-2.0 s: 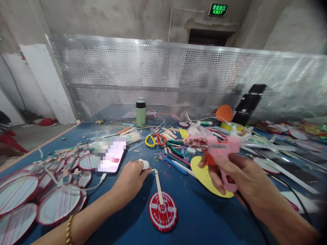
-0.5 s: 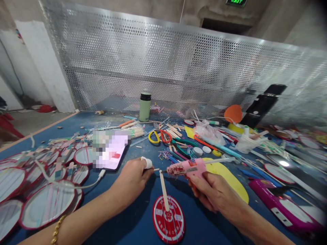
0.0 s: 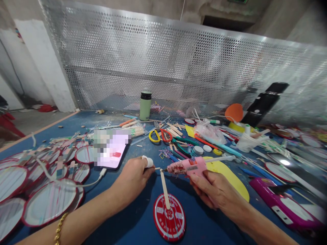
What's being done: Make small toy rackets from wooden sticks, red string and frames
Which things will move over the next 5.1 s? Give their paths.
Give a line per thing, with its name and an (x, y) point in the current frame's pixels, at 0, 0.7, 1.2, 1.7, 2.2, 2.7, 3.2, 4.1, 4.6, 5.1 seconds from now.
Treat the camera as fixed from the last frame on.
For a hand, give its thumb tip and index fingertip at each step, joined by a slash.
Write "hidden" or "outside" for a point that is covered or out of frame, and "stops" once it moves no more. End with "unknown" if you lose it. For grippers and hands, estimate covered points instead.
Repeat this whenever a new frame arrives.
pink hot glue gun: (194, 168) (196, 168) (197, 169) (203, 167) (209, 168) (208, 170) (208, 170) (212, 169) (226, 169) (250, 187)
left hand: (152, 168)/(151, 177) (153, 168)/(152, 176) (154, 168)/(151, 178) (155, 167)/(154, 175) (157, 170)/(152, 175) (157, 169)/(152, 175) (158, 169)/(153, 176) (150, 161)/(153, 161) (147, 158)/(149, 158) (147, 158)/(149, 161)
right hand: (189, 173)/(197, 192) (190, 174)/(199, 193) (191, 174)/(198, 193) (196, 171)/(197, 187) (201, 170)/(201, 188) (201, 172)/(201, 191) (201, 173)/(201, 193) (204, 172)/(203, 191) (216, 170)/(210, 192) unknown

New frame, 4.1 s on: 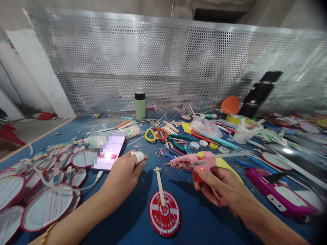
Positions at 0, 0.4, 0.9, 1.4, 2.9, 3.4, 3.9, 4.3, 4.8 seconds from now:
pink hot glue gun: (203, 163) (215, 162) (239, 178) (266, 195) (229, 176) stops
right hand: (195, 167)/(196, 185) (205, 164)/(201, 185) unknown

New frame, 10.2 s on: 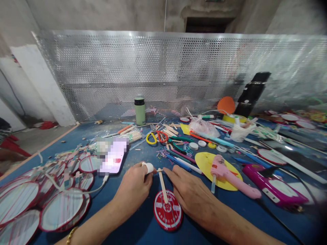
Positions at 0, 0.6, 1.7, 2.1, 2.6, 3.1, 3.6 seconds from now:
left hand: (149, 172)/(156, 175) (149, 172)/(156, 172) (150, 172)/(156, 174) (150, 171)/(156, 174) (150, 172)/(156, 171) (150, 171)/(157, 171) (171, 213)/(159, 185)
right hand: (176, 184)/(164, 176) (176, 184)/(164, 175) (176, 184)/(165, 177) (175, 184)/(164, 175) (176, 185)/(162, 172) (176, 185)/(160, 172) (184, 173)/(171, 158)

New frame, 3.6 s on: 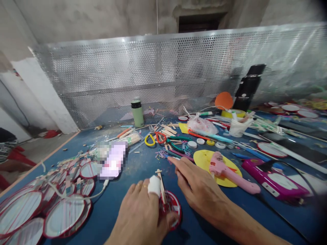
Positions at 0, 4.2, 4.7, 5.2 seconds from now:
round red toy racket with wooden handle: (169, 206) (159, 196) (166, 189) (165, 194)
right hand: (180, 173)/(167, 158) (174, 182)/(172, 197) (175, 179)/(178, 194) (172, 180)/(179, 199)

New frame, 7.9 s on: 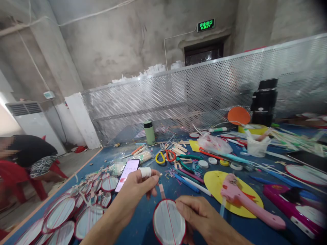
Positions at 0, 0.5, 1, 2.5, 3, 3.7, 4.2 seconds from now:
round red toy racket with wooden handle: (169, 221) (169, 222) (168, 212) (149, 207) (152, 214) (161, 222) (160, 223)
left hand: (160, 175)/(162, 176) (163, 173)/(161, 181) (165, 196)/(163, 206) (148, 191)/(145, 207) (150, 196)/(149, 208) (158, 202)/(158, 213) (157, 203)/(157, 214)
right hand: (174, 202)/(178, 224) (173, 203)/(179, 227) (174, 195)/(177, 217) unknown

